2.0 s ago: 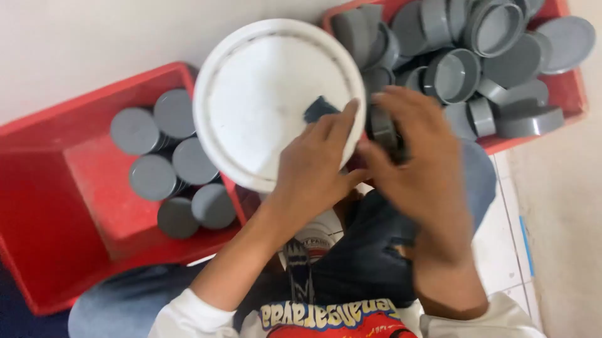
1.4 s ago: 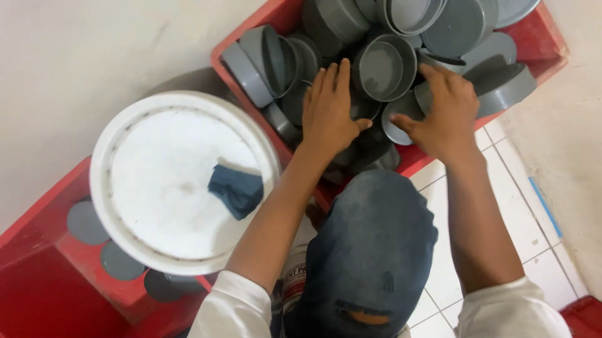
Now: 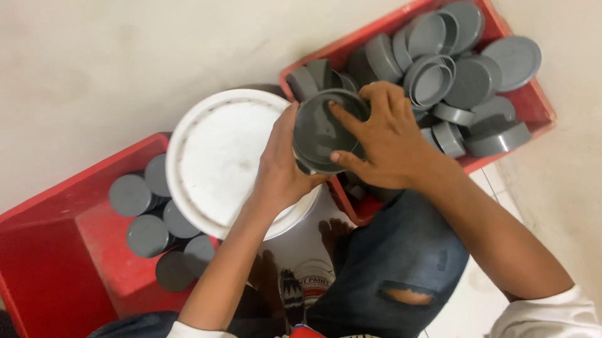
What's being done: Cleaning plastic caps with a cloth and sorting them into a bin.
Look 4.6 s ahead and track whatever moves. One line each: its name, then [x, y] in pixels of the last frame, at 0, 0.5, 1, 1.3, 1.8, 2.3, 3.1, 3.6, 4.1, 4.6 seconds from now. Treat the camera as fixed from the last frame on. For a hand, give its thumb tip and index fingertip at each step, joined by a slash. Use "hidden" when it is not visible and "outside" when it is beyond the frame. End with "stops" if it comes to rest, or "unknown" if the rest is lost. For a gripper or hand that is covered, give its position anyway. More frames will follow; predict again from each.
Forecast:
gray plastic cap: [332, 131] [236, 185] [228, 187] [224, 190] [232, 187] [235, 191] [235, 189] [231, 193] [237, 190] [242, 187]
dark blue cloth: [285, 168] [285, 168] [285, 168] [285, 168] [281, 171] [243, 181] [238, 184] [239, 191] [239, 198] [220, 195]
left hand: [341, 168]/[297, 104] [248, 223]/[197, 172] [243, 218]/[192, 170] [238, 223]/[193, 175] [245, 220]/[198, 178] [247, 224]/[206, 180] [247, 222]/[205, 178] [246, 223]/[207, 180] [250, 222]/[203, 177] [249, 216]/[182, 178]
right hand: [333, 157]/[334, 104] [228, 195]/[229, 167] [290, 127]/[296, 132] [277, 132]/[290, 147] [278, 181]/[274, 164] [248, 172]/[235, 176] [243, 200]/[233, 198] [253, 183]/[248, 174] [242, 209]/[238, 206] [222, 212]/[209, 205]

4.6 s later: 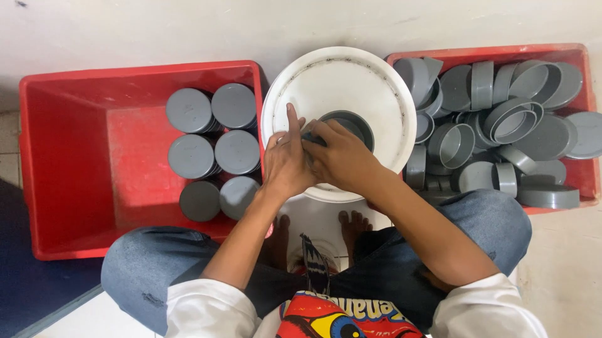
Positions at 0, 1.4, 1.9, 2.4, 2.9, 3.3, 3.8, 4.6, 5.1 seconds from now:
dark blue cloth: [313, 140] [323, 140] [333, 127] [332, 127] [331, 153] [337, 129] [338, 122] [330, 126] [321, 152]
left hand: [332, 171]/[291, 109] [338, 179]/[315, 119] [338, 177]/[317, 120] [340, 174]/[317, 121] [337, 177]/[315, 120] [340, 176]/[316, 121] [338, 175]/[314, 121] [340, 176]/[318, 115] [338, 177]/[322, 117]
right hand: [315, 156]/[304, 146] [328, 156]/[320, 154] [345, 146]/[335, 137] [332, 136]/[331, 135] [343, 165]/[332, 166] [346, 142]/[342, 138] [342, 140]/[343, 137] [336, 136]/[334, 133] [329, 157]/[326, 155]

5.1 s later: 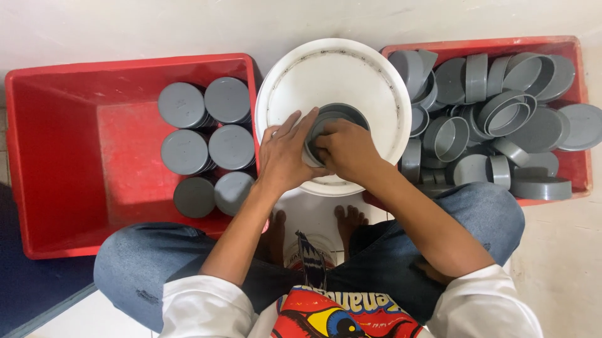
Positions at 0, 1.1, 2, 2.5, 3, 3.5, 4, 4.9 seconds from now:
dark blue cloth: [316, 146] [322, 121] [318, 145] [322, 140] [318, 142] [320, 150] [319, 156] [321, 155]
left hand: [334, 171]/[317, 110] [333, 171]/[316, 108] [333, 167]/[311, 110] [336, 169]/[311, 111] [333, 171]/[310, 112] [331, 170]/[309, 112] [327, 164]/[307, 110] [322, 163]/[308, 108]
right hand: [324, 151]/[322, 149] [331, 135]/[321, 129] [321, 154]/[320, 143] [307, 150]/[317, 132] [315, 155]/[316, 129] [325, 161]/[319, 154] [321, 177]/[321, 162] [325, 170]/[322, 159]

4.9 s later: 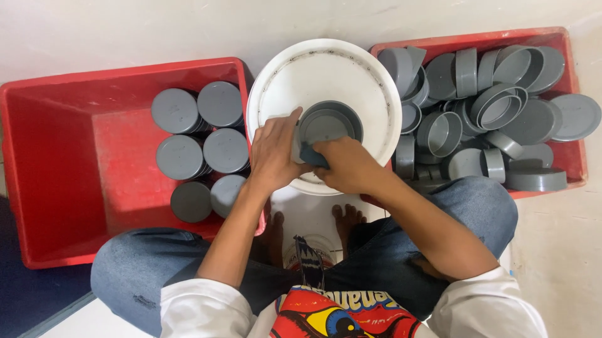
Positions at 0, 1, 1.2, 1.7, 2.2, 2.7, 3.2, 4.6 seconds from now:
dark blue cloth: [313, 155] [310, 143] [317, 153] [313, 151] [316, 150] [316, 150] [314, 146] [322, 159]
right hand: [318, 170]/[315, 159] [316, 154]/[315, 155] [326, 159]/[323, 161] [324, 156]/[320, 160] [325, 159]/[319, 153] [325, 158]/[317, 152] [320, 156]/[316, 153] [315, 173]/[326, 166]

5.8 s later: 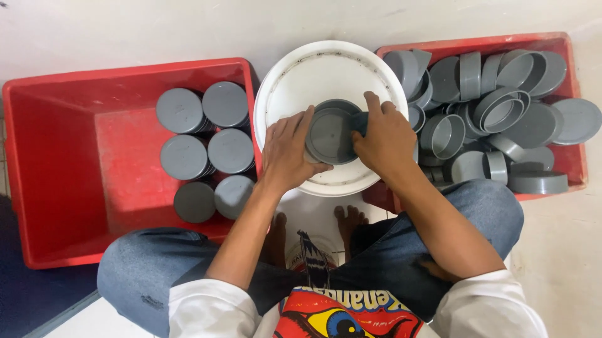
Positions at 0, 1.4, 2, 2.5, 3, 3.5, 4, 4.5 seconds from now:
gray plastic cap: [335, 132] [333, 125] [331, 126] [332, 125] [328, 113] stops
dark blue cloth: [359, 124] [391, 101] [365, 99] [353, 102] [385, 90] [386, 91] [335, 120] [337, 124]
left hand: [331, 165]/[313, 109] [330, 143]/[306, 104] [327, 133]/[316, 95] [333, 141]/[326, 103] [321, 129]/[307, 93] [313, 146]/[322, 138] [326, 132]/[332, 107] [335, 135]/[331, 112]
right hand: [357, 137]/[368, 95] [386, 95]/[401, 64] [367, 109]/[399, 71] [349, 118]/[354, 82] [404, 73]/[400, 87] [388, 89]/[400, 84] [339, 136]/[339, 129] [347, 126]/[348, 123]

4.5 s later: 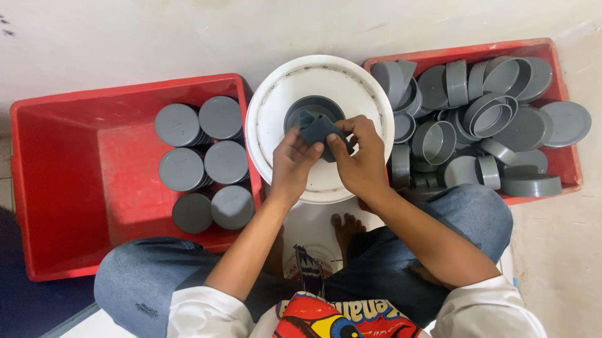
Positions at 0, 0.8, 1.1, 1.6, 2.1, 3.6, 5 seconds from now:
dark blue cloth: [324, 133] [331, 151] [332, 152] [356, 130] [373, 107] [331, 111] [328, 105]
left hand: [323, 145]/[318, 122] [326, 153]/[324, 136] [324, 154]/[318, 138] [321, 178]/[318, 146] [301, 134]/[305, 136] [306, 136]/[302, 103] [308, 134]/[304, 102]
right hand: [333, 135]/[333, 132] [339, 139]/[336, 131] [334, 149]/[329, 132] [356, 130]/[350, 110] [371, 113]/[375, 91] [337, 122]/[329, 105] [340, 120]/[323, 107]

